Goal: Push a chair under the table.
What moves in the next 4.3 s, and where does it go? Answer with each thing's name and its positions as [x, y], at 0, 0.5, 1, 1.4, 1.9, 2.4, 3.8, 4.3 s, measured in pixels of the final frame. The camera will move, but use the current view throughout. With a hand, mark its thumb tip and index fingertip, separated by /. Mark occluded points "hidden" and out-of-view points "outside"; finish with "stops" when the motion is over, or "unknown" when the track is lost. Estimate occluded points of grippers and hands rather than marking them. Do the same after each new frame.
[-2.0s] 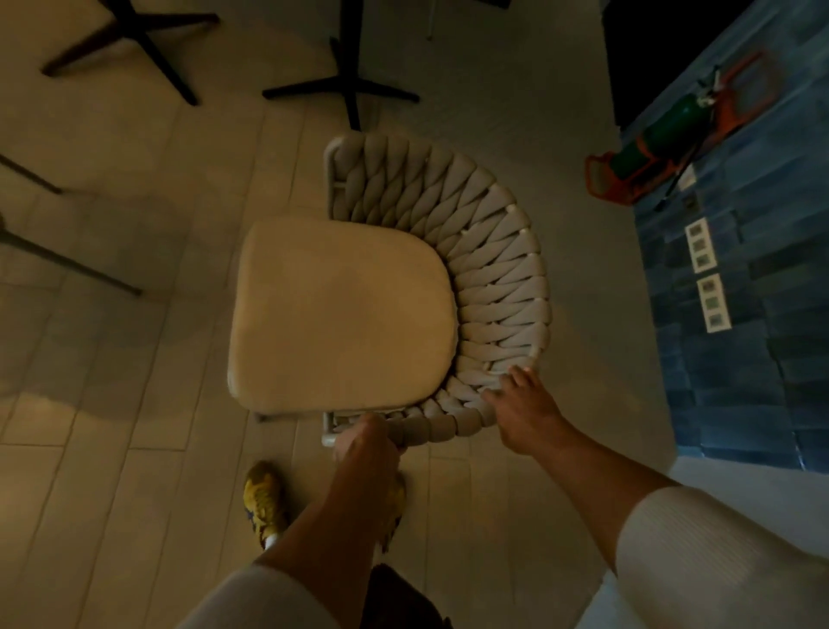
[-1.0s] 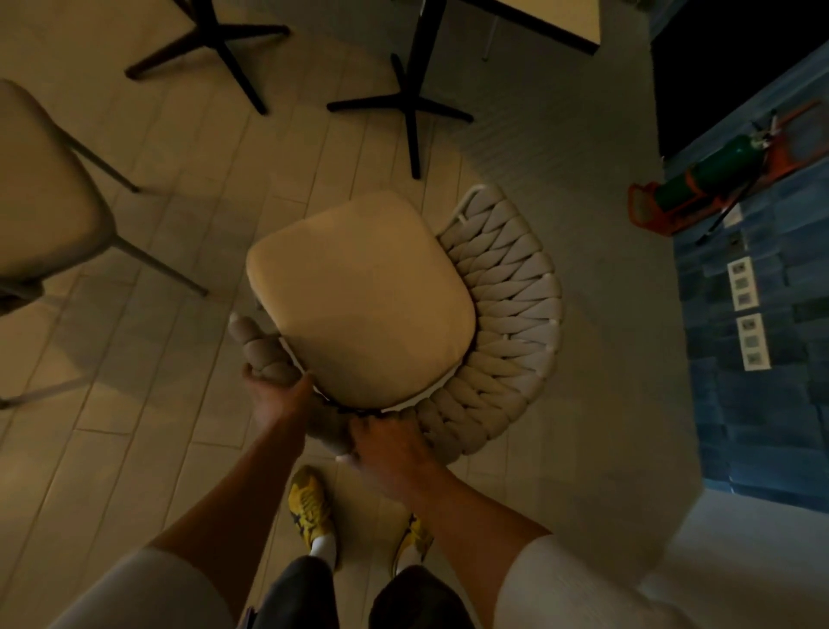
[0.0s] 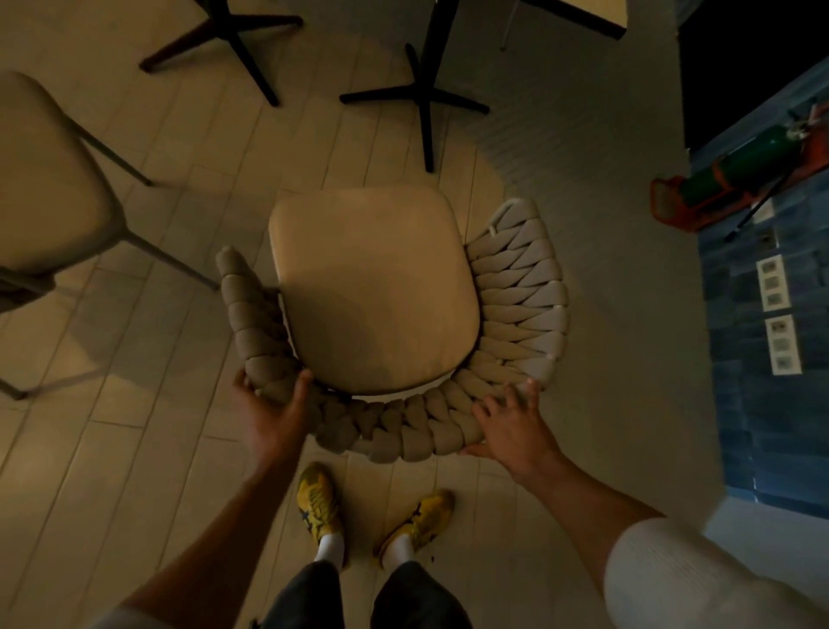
woven-back chair with beige seat: [389, 322] [361, 341] [356, 331] [360, 348] [359, 349] [360, 351] [385, 226] [408, 171]
left hand: [310, 370]/[248, 362] [268, 422]/[177, 387] [235, 366]/[174, 351] [226, 383]/[180, 367] [296, 466]/[289, 462] [307, 494]/[305, 454] [343, 296]/[347, 277] [381, 212]/[383, 199]
right hand: [460, 456]/[486, 419] [369, 497]/[408, 451] [481, 383]/[525, 385] [491, 415]/[523, 422] [386, 468]/[403, 471] [351, 508]/[394, 475] [390, 305]/[416, 293] [421, 219]/[440, 214]

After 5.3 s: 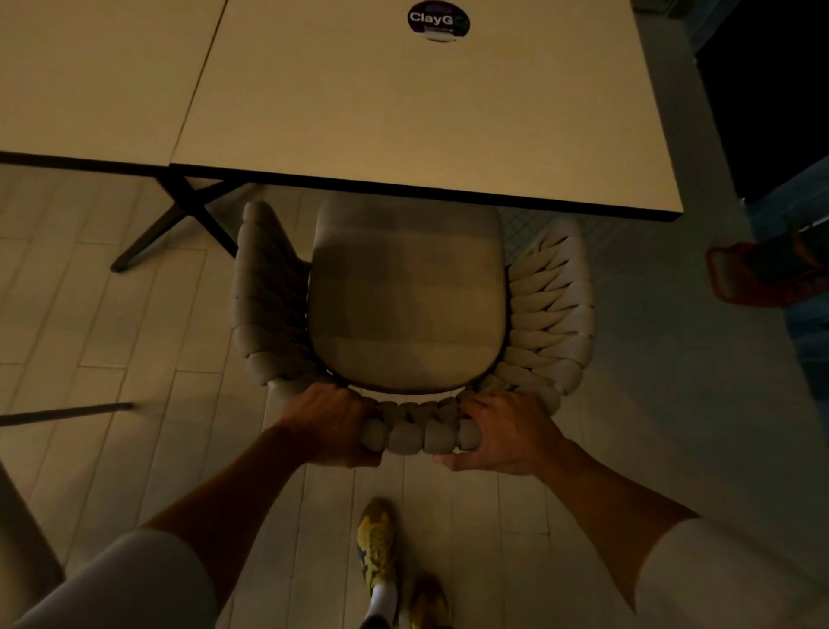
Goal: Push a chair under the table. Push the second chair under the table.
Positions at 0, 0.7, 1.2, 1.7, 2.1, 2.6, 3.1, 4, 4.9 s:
woven-back chair with beige seat: [19, 538] [19, 538] [19, 538] [19, 538] [19, 538] [19, 538] [19, 538] outside [20, 530]
left hand: [380, 454]/[376, 418] [374, 435]/[374, 400] [383, 568]/[369, 519] outside outside unknown
right hand: [439, 458]/[454, 417] [454, 435]/[472, 402] [494, 566]/[495, 520] outside/[422, 612] outside unknown

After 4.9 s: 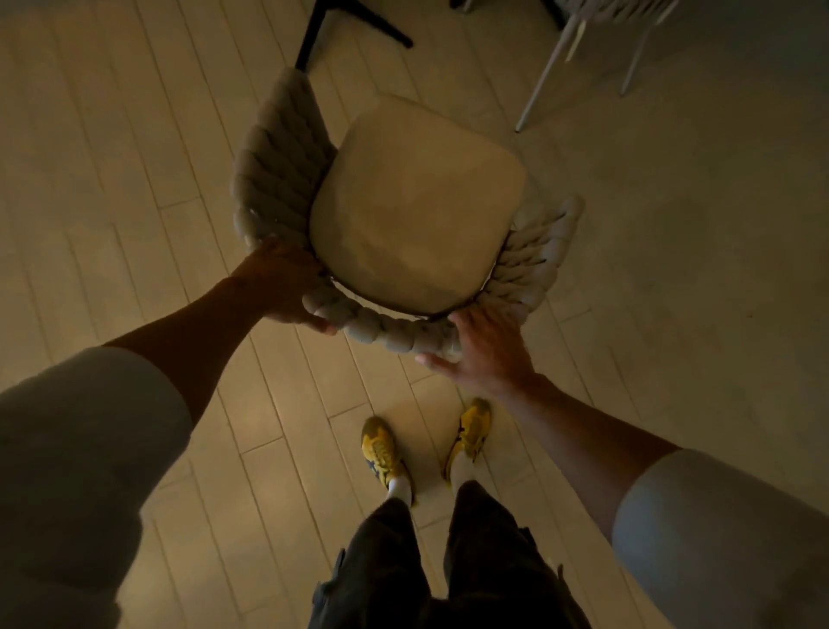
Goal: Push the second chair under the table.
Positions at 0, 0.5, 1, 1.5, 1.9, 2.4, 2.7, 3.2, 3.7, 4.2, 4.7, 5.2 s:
woven-back chair with beige seat: [404, 227] [407, 225] [446, 254] [478, 249] [491, 241] [489, 229] [479, 204] [466, 156] [446, 103] [431, 55] [424, 5] outside
left hand: [347, 335]/[332, 285] [301, 316]/[319, 297] [399, 359]/[393, 344] [521, 359]/[502, 349] [585, 346]/[532, 334] [542, 293]/[516, 307] [535, 262]/[504, 275] [508, 198]/[479, 216] [478, 125]/[451, 146] [461, 59]/[436, 88] outside/[426, 28] outside/[423, 5]
right hand: [422, 355]/[454, 321] [395, 357]/[417, 337] [503, 369]/[507, 346] [612, 338]/[601, 315] [622, 309]/[627, 299] [607, 264]/[617, 275] [592, 234]/[601, 248] [569, 172]/[582, 188] [541, 106]/[554, 123] [520, 43]/[536, 63] outside outside

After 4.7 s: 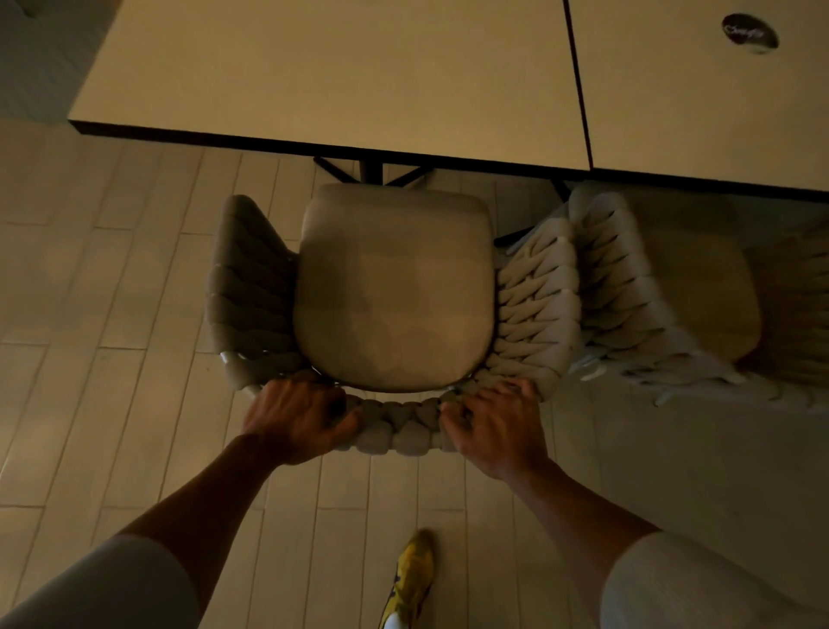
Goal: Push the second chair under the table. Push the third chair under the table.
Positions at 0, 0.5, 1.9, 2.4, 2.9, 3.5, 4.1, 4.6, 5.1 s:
woven-back chair with beige seat: [395, 318] [398, 298] [409, 286] [409, 286] [409, 286] [409, 286] hidden hidden hidden
left hand: [359, 404]/[339, 401] [365, 373]/[346, 373] [286, 540]/[261, 439] outside outside outside outside outside outside
right hand: [453, 400]/[474, 422] [452, 374]/[470, 388] [430, 545]/[446, 439] [244, 523]/[256, 381] outside/[66, 276] outside/[11, 94] outside outside outside

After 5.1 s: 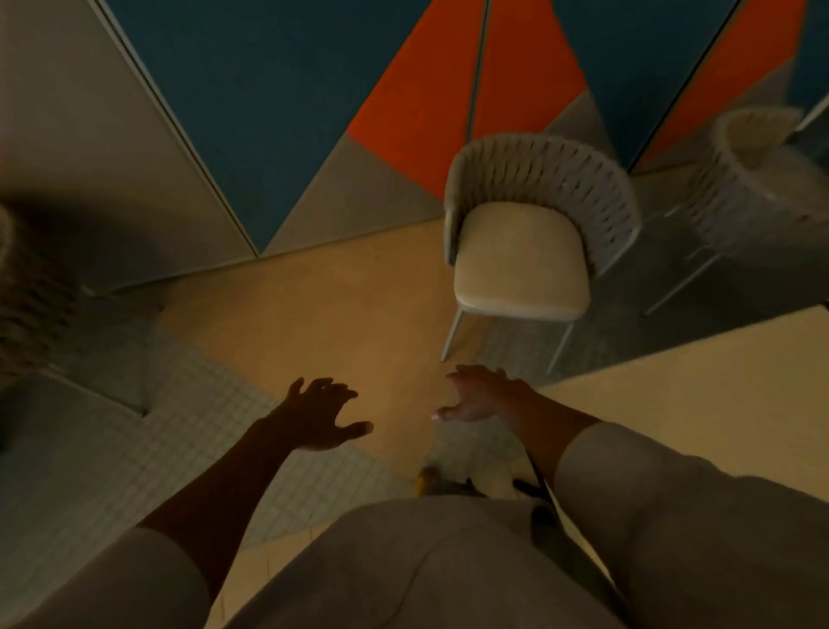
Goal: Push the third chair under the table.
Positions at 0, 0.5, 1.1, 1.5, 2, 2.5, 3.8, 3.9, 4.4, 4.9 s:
woven-back chair with beige seat: [534, 231] [534, 231] [534, 231] [534, 231] [534, 231] [531, 232] [480, 263] [480, 260] [484, 262] [533, 260]
left hand: [371, 422]/[355, 387] [362, 236]/[360, 223] [393, 118]/[409, 107] [450, 97]/[474, 88] [517, 116]/[539, 128] [524, 126]/[534, 148] [437, 167]/[455, 184] [441, 160]/[459, 183] [486, 153]/[490, 178] [521, 154]/[524, 179]
right hand: [433, 414]/[451, 373] [420, 254]/[449, 243] [420, 156]/[456, 169] [461, 132]/[490, 149] [476, 134]/[491, 161] [465, 132]/[470, 154] [389, 199]/[405, 212] [399, 191]/[416, 212] [421, 185]/[434, 202] [468, 197]/[480, 208]

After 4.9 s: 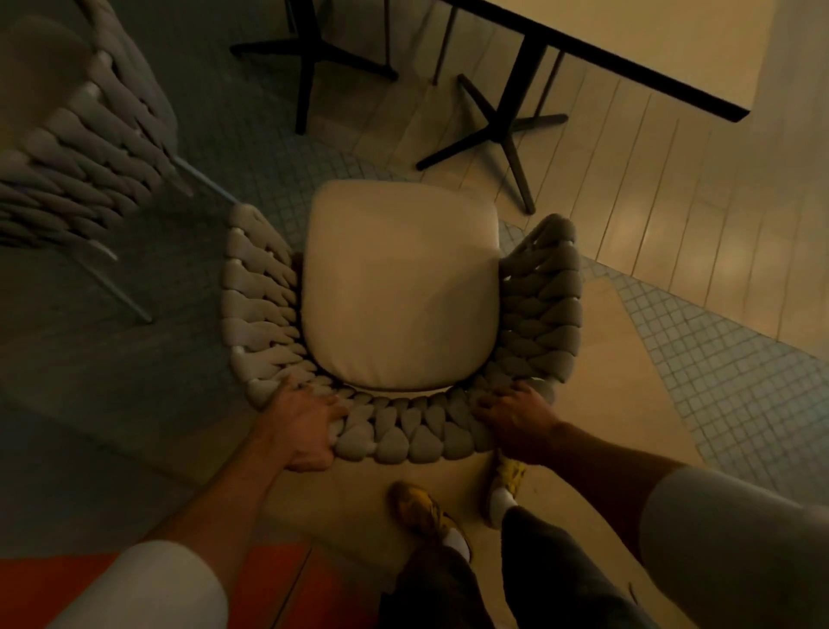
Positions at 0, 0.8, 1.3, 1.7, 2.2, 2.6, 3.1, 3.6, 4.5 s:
woven-back chair with beige seat: [402, 319] [393, 310] [389, 308] [387, 309] [386, 310] [401, 285] [413, 261] [426, 219] [444, 165]
left hand: [334, 449]/[354, 406] [326, 434]/[341, 396] [246, 384]/[275, 364] [242, 395]/[259, 368] [274, 398]/[269, 361] [293, 364]/[290, 326] [318, 326]/[311, 294] [351, 261]/[340, 234] [374, 192]/[361, 174]
right hand: [500, 436]/[479, 410] [485, 404]/[468, 384] [399, 452]/[396, 404] [343, 446]/[388, 427] [352, 432]/[392, 412] [368, 400]/[405, 380] [391, 369]/[423, 344] [424, 299]/[450, 282] [440, 220]/[463, 218]

